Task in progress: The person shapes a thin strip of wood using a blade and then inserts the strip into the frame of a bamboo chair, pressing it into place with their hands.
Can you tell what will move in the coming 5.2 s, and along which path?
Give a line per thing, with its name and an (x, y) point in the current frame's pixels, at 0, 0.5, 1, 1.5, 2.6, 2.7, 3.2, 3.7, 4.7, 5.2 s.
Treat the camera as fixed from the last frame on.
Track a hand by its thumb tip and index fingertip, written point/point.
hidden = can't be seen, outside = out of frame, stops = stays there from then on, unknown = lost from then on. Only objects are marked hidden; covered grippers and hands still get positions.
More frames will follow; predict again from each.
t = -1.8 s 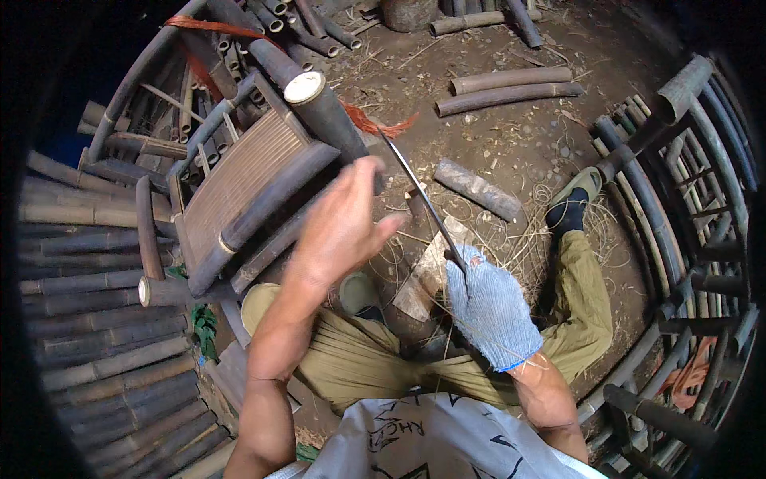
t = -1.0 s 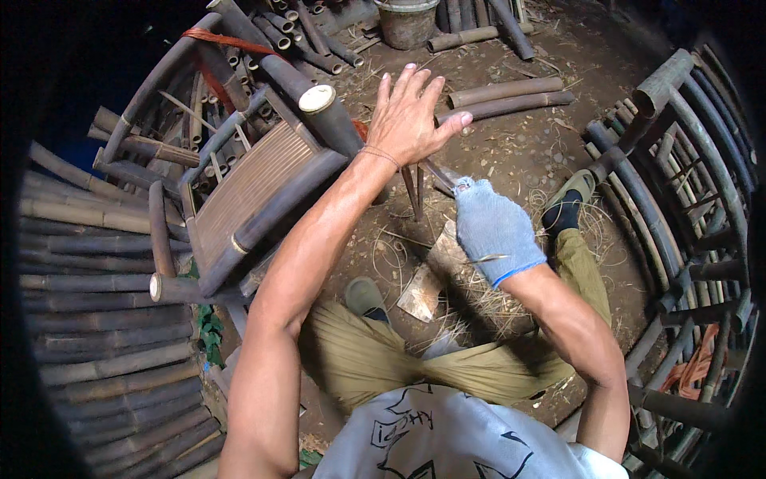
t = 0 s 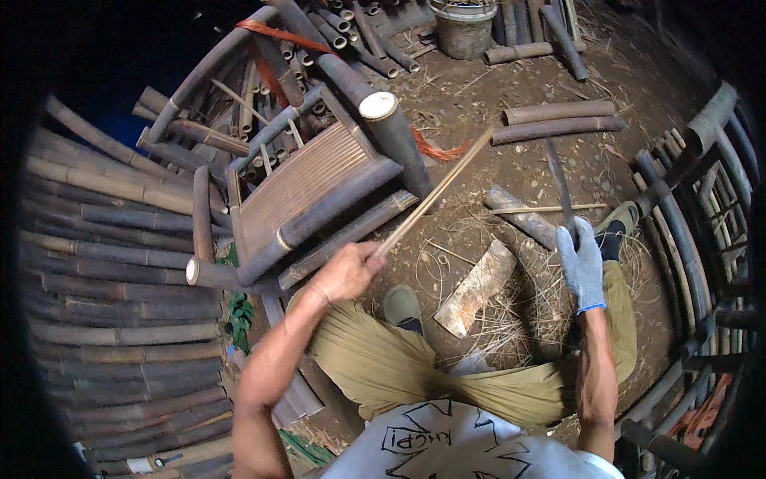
broad steel knife with wooden handle: (566, 210) (476, 267) (536, 196) (480, 277) (478, 242) (447, 282) (502, 222) (572, 187) (529, 211) (492, 238)
thin bamboo strip: (431, 198) (483, 189) (489, 261) (485, 216) (449, 245) (459, 229) (464, 276) (430, 285) (467, 288) (354, 272)
left hand: (384, 262)/(384, 263) (457, 275)/(459, 286) (427, 359)/(435, 343) (458, 282)/(470, 283) (419, 308)/(437, 295) (427, 287)/(447, 276) (412, 349)/(433, 337) (370, 366)/(393, 354) (411, 367)/(424, 351) (447, 266)/(449, 252)
right hand: (557, 237)/(569, 219) (482, 285)/(502, 273) (543, 218)/(552, 224) (488, 294)/(506, 285) (493, 265)/(509, 260) (462, 299)/(485, 290) (508, 240)/(525, 242) (561, 216)/(567, 214) (533, 232)/(545, 239) (479, 257)/(473, 276)

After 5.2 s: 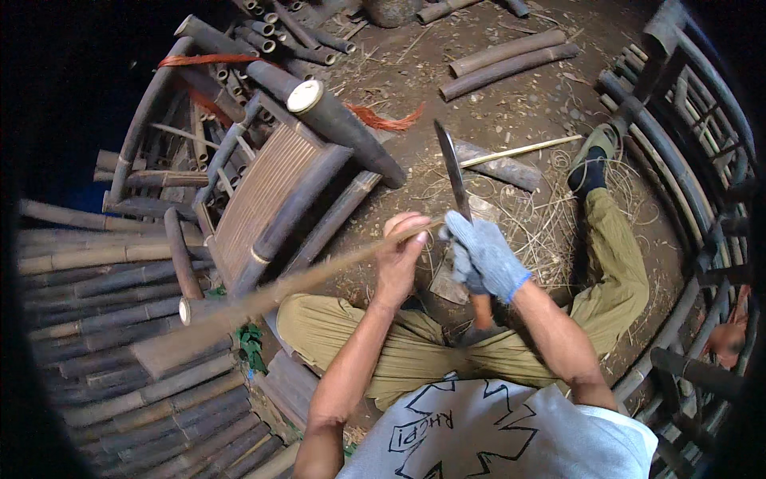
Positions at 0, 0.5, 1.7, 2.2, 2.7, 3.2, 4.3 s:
broad steel knife with wooden handle: (461, 198) (497, 142) (437, 259) (542, 135) (458, 217) (558, 151) (500, 198)
thin bamboo strip: (329, 268) (452, 246) (433, 213) (458, 265) (449, 243) (425, 274) (196, 242)
left hand: (421, 238)/(421, 223) (430, 295)/(444, 286) (417, 273)/(423, 251) (415, 340)/(423, 317) (416, 285)/(436, 266) (389, 331)/(411, 314) (210, 243)/(219, 235)
right hand: (452, 220)/(452, 241) (496, 181)/(508, 179) (451, 274)/(478, 262) (539, 161)/(547, 172) (468, 240)/(493, 230) (556, 166)/(561, 174) (510, 212)/(523, 224)

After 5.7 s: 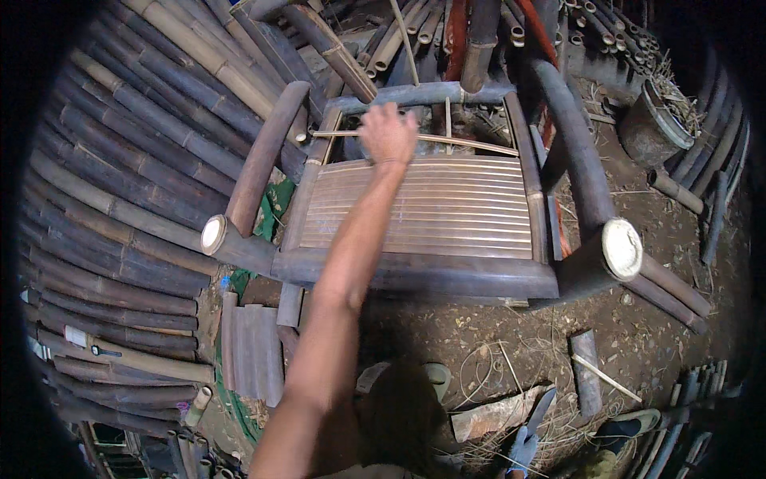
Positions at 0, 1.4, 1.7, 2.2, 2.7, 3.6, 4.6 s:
broad steel knife with wooden handle: (535, 419) (537, 421) (535, 419) (531, 422) (584, 447) (603, 432) (647, 421)
thin bamboo strip: (419, 137) (428, 151) (430, 151) (499, 199) hidden hidden hidden
thin bamboo strip: (607, 377) (607, 377) (607, 377) (607, 377) (614, 373) (591, 420) (492, 469)
left hand: (415, 113)/(393, 109) (514, 159)/(501, 156) (511, 152)/(498, 154) (515, 367)/(525, 338) (565, 360)/(568, 352) (537, 457)/(544, 447) outside
right hand: (524, 428)/(525, 437) (523, 427)/(526, 437) (522, 426)/(526, 435) (518, 440)/(514, 442) (570, 448)/(560, 450) (587, 452)/(598, 445) (638, 437)/(628, 441)

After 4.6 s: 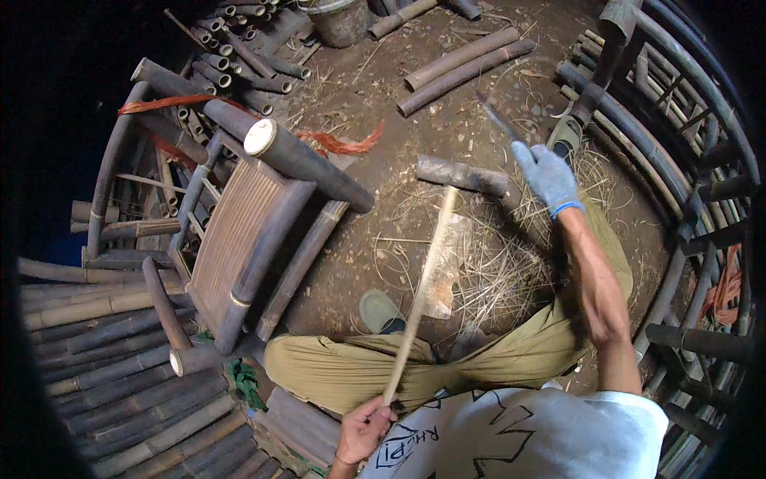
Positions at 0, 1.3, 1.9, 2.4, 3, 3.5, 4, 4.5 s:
broad steel knife with wooden handle: (509, 132) (491, 158) (421, 262) (469, 185) (434, 258) (434, 230) (499, 146) (480, 174)
thin bamboo strip: (418, 305) (435, 250) (405, 214) (436, 257) (422, 218) (427, 225) (357, 244) (430, 302)
left hand: (386, 408)/(394, 397) (403, 355)/(402, 342) (405, 278)/(406, 268) (416, 347)/(413, 327) (415, 274)/(428, 259) (423, 303)/(424, 281) (385, 336)/(391, 324) (412, 308)/(420, 284)
right hand: (514, 147)/(530, 159) (465, 175)/(464, 191) (433, 275)/(457, 261) (472, 202)/(494, 201) (444, 277)/(464, 267) (447, 244)/(466, 234) (499, 168)/(507, 187) (459, 198)/(458, 214)

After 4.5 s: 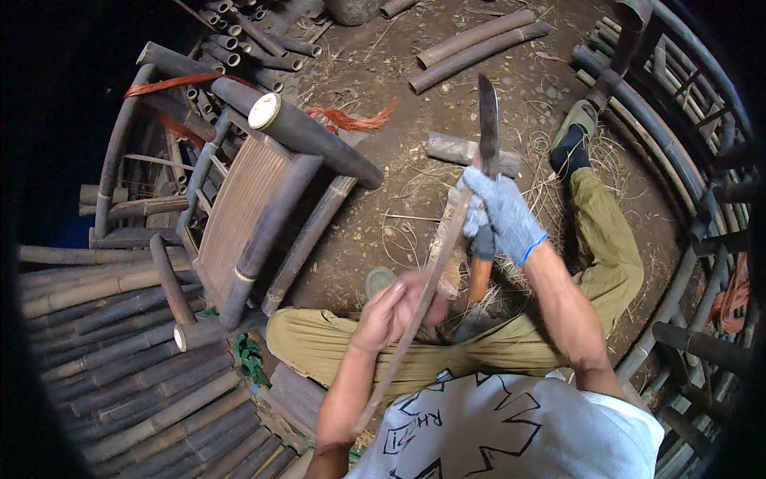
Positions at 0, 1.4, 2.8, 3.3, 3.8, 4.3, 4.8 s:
broad steel knife with wooden handle: (488, 150) (465, 166) (512, 122) (440, 224) (476, 171) (449, 224) (429, 246)
thin bamboo strip: (432, 281) (397, 248) (398, 268) (429, 239) (423, 287) (412, 295) (428, 216)
left hand: (413, 287)/(423, 262) (389, 306)/(401, 288) (373, 344)/(391, 328) (412, 275)/(427, 248) (391, 347)/(410, 324) (380, 359)/(396, 335) (418, 261)/(433, 257)
right hand: (465, 174)/(465, 190) (478, 194)/(495, 195) (521, 148)/(532, 155) (444, 248)/(469, 235) (485, 193)/(505, 187) (471, 229)/(485, 216) (439, 269)/(466, 252)

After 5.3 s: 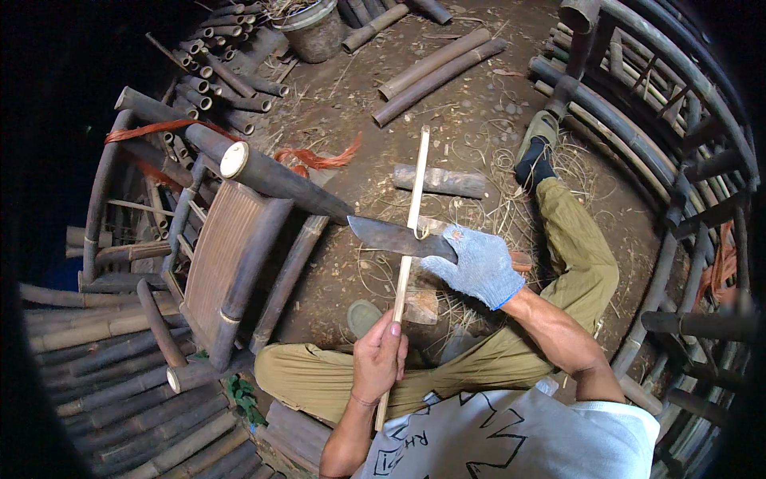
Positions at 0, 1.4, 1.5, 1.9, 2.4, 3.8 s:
broad steel knife with wooden handle: (419, 243) (412, 234) (417, 226) (430, 196) (461, 158) (420, 238)
thin bamboo strip: (403, 278) (403, 274) (405, 278) (406, 295) (392, 308) (392, 310)
left hand: (396, 324)/(402, 305) (402, 303)/(410, 298) (403, 313)/(413, 306) (400, 344)/(409, 334) (389, 347)/(399, 341) (387, 355)/(397, 350)
right hand: (427, 258)/(447, 244) (421, 254)/(445, 240) (425, 245)/(449, 234) (442, 217)/(467, 209) (469, 182)/(480, 187) (433, 253)/(459, 241)

